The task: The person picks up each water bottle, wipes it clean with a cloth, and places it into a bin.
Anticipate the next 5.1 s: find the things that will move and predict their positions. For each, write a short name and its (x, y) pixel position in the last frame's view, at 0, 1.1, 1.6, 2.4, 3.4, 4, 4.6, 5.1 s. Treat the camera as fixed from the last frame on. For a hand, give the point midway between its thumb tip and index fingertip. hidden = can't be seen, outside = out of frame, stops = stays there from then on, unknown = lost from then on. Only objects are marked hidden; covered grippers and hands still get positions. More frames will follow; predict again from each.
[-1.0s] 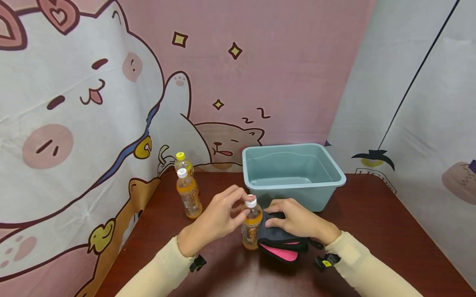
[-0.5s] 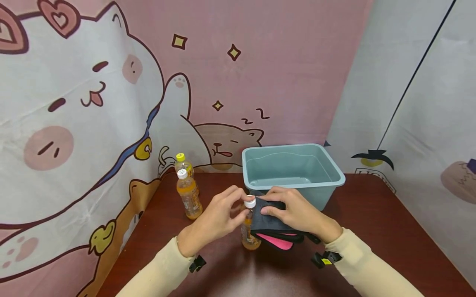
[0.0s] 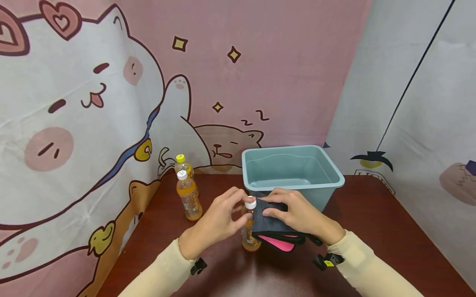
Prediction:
white-capped bottle of amber tea: (249, 227) (234, 206) (228, 190) (231, 178) stops
white-capped bottle of amber tea: (189, 198) (189, 198) (189, 198) (189, 198) (189, 198) (191, 194) (194, 195) (207, 201)
folded dark gray and pink cloth: (277, 226) (293, 221) (296, 227) (297, 230) (297, 231) (291, 233) (289, 231) (286, 232)
left hand: (257, 212) (239, 191) (235, 173) (236, 162) (221, 162) (196, 171) (194, 176) (207, 183)
right hand: (265, 208) (287, 203) (289, 208) (289, 211) (289, 214) (283, 216) (281, 216) (277, 216)

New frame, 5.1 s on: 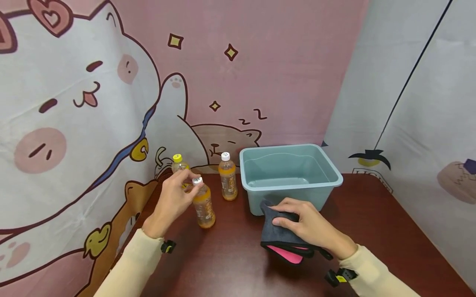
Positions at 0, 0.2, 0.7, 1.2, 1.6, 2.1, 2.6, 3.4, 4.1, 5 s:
white-capped bottle of amber tea: (203, 205) (208, 207) (224, 214) (239, 221) (241, 222) (239, 222) (238, 220) (242, 221) (243, 224) (243, 226)
folded dark gray and pink cloth: (285, 233) (282, 231) (274, 228) (267, 220) (267, 219) (266, 220) (267, 222) (274, 239) (275, 247) (272, 234)
left hand: (205, 183) (211, 188) (230, 197) (247, 204) (252, 205) (251, 206) stops
right hand: (276, 216) (274, 216) (265, 212) (259, 203) (259, 201) (256, 203) (258, 206) (262, 228) (262, 236) (260, 217)

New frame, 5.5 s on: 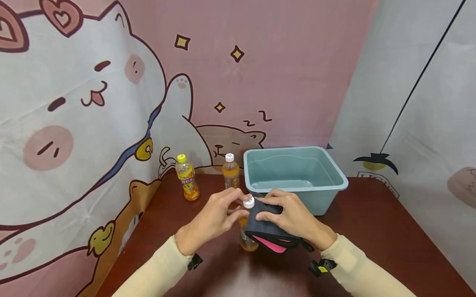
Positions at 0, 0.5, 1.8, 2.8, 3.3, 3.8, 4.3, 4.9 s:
folded dark gray and pink cloth: (270, 225) (274, 230) (278, 252) (273, 228) (272, 227) (275, 233) (278, 244) (278, 252)
right hand: (260, 209) (265, 214) (264, 237) (262, 211) (262, 211) (265, 217) (265, 233) (265, 237)

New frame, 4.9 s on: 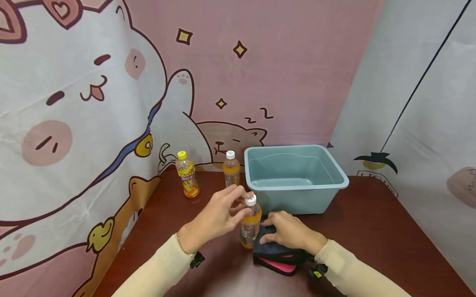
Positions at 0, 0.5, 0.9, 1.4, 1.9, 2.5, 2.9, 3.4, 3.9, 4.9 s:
folded dark gray and pink cloth: (278, 250) (277, 237) (273, 223) (274, 223) (280, 218) (278, 220) (275, 223) (279, 232) (280, 246) (279, 236)
right hand: (265, 235) (264, 221) (262, 207) (263, 207) (271, 203) (266, 204) (264, 207) (267, 216) (266, 235) (265, 223)

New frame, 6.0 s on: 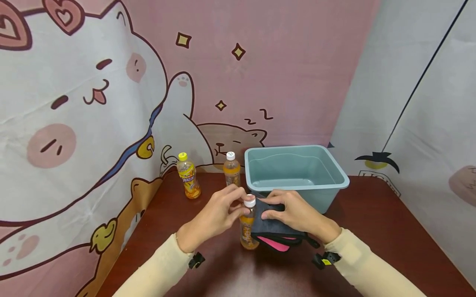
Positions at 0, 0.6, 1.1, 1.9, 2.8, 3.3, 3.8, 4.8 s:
folded dark gray and pink cloth: (276, 224) (279, 237) (279, 248) (279, 248) (278, 233) (274, 223) (275, 226) (279, 246)
right hand: (264, 209) (265, 224) (266, 235) (265, 234) (265, 216) (263, 207) (264, 210) (266, 231)

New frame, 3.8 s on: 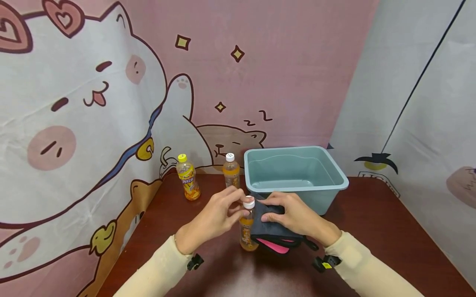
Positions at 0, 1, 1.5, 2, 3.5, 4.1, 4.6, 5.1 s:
folded dark gray and pink cloth: (274, 227) (279, 247) (275, 225) (278, 224) (279, 231) (281, 246) (283, 252) (279, 240)
right hand: (264, 211) (265, 232) (263, 209) (267, 208) (267, 214) (267, 233) (267, 239) (267, 224)

